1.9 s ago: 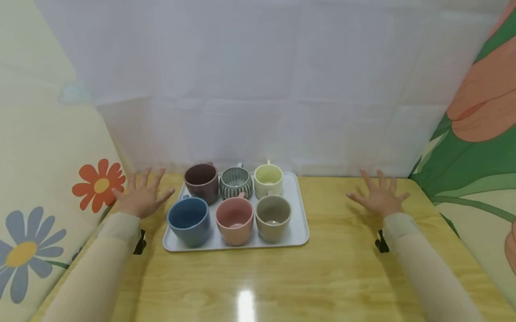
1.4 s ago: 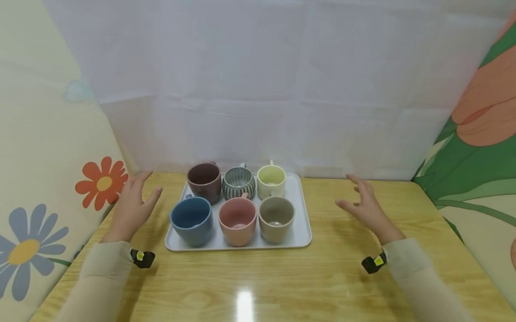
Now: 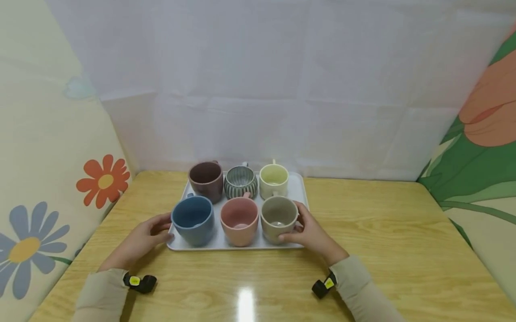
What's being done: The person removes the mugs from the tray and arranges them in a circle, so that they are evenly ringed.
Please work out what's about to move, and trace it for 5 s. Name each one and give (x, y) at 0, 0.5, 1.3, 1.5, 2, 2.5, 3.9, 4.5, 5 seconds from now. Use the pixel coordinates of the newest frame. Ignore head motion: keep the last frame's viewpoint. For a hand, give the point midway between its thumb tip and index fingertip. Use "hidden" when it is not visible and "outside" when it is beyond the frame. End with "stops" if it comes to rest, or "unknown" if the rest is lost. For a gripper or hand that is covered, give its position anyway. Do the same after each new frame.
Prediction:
beige mug: (279, 219) (279, 219) (283, 219) (286, 217) (301, 208) (318, 200) (368, 185) (382, 180) (389, 182)
right hand: (265, 218) (265, 218) (269, 217) (272, 215) (288, 208) (303, 199) (350, 185) (368, 177) (374, 177)

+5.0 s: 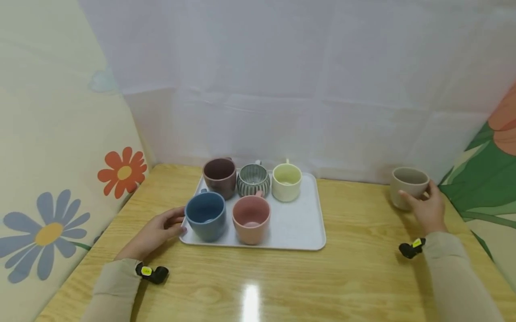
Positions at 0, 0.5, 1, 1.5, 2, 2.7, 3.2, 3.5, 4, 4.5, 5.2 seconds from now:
right hand: (391, 182) (393, 181) (398, 186) (398, 188) (397, 192) (367, 195) (329, 192) (302, 197) (264, 208) (247, 216) (240, 216)

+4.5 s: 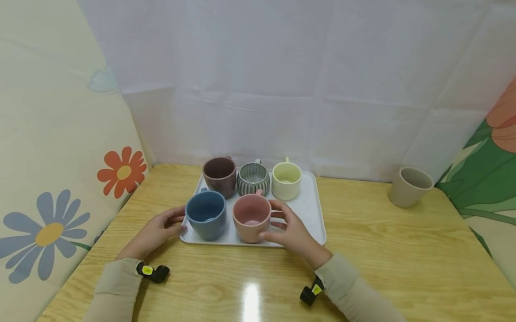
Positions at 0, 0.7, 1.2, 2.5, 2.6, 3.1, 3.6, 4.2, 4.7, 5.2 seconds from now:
pink mug: (252, 218) (252, 218) (251, 218) (265, 210) (268, 209) (283, 197) (301, 192) (328, 191) (344, 192) (357, 192)
right hand: (247, 215) (240, 215) (240, 215) (255, 207) (257, 206) (272, 196) (289, 191) (315, 189) (330, 191) (343, 190)

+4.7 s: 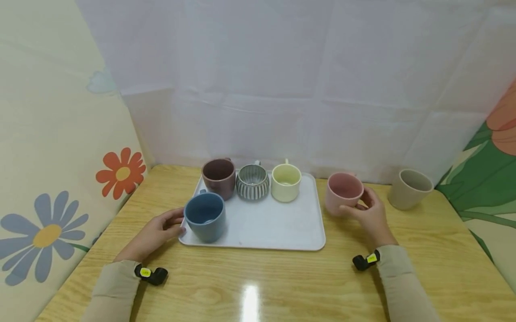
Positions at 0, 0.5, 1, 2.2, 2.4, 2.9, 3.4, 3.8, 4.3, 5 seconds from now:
pink mug: (343, 194) (356, 194) (365, 193) (379, 192) stops
right hand: (329, 192) (343, 192) (352, 192) (368, 193) (367, 192) (370, 193) (371, 193) (371, 193) (378, 190) (330, 191)

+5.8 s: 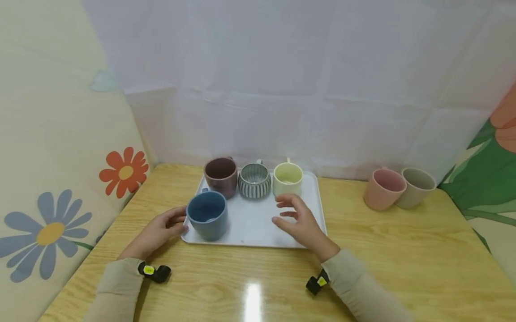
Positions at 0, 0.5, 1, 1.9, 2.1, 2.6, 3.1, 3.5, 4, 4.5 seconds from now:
blue mug: (208, 216) (208, 216) (208, 216) (208, 216) (207, 215) (208, 216) (219, 216) (232, 213) (253, 211) (276, 206)
right hand: (258, 207) (224, 213) (207, 208) (201, 209) (200, 209) (201, 210) (210, 210) (224, 208) (242, 205) (265, 201)

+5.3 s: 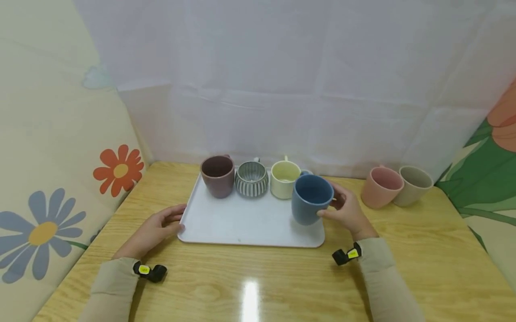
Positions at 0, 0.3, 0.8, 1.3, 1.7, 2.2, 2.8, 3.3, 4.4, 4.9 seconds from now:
blue mug: (311, 199) (324, 196) (340, 192) (345, 193) (348, 196) (351, 197) (353, 199) (352, 198) (359, 197) (360, 197)
right hand: (300, 194) (312, 193) (328, 191) (333, 189) (336, 190) (337, 194) (341, 201) (332, 197) (343, 198) (354, 192)

